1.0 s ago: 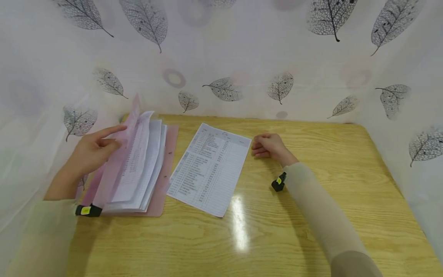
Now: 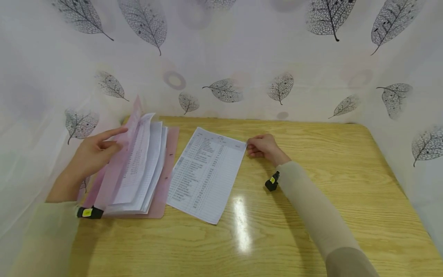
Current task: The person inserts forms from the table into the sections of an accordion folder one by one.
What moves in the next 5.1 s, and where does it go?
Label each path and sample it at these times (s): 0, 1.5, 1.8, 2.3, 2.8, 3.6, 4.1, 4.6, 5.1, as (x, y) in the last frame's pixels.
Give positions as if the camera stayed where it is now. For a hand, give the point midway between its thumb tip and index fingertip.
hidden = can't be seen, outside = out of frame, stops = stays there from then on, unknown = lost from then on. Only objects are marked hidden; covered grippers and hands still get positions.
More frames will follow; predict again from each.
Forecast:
white printed form: (207, 174) (224, 178) (227, 177) (228, 176) (231, 173) (231, 173) (225, 162) (212, 158) (203, 159)
right hand: (247, 143) (253, 136) (253, 137) (252, 138) (252, 139) (252, 146) (251, 141) (242, 137) (233, 138)

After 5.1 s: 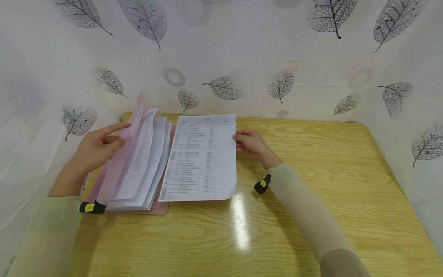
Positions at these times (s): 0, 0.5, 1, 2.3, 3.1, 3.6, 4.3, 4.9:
white printed form: (202, 157) (200, 152) (191, 154) (166, 160) stops
left hand: (125, 131) (127, 131) (128, 131) (133, 131) (134, 132) (136, 131) (137, 133) (139, 135)
right hand: (233, 136) (232, 132) (222, 131) (188, 137) (173, 140) (175, 137) (169, 138) (174, 140)

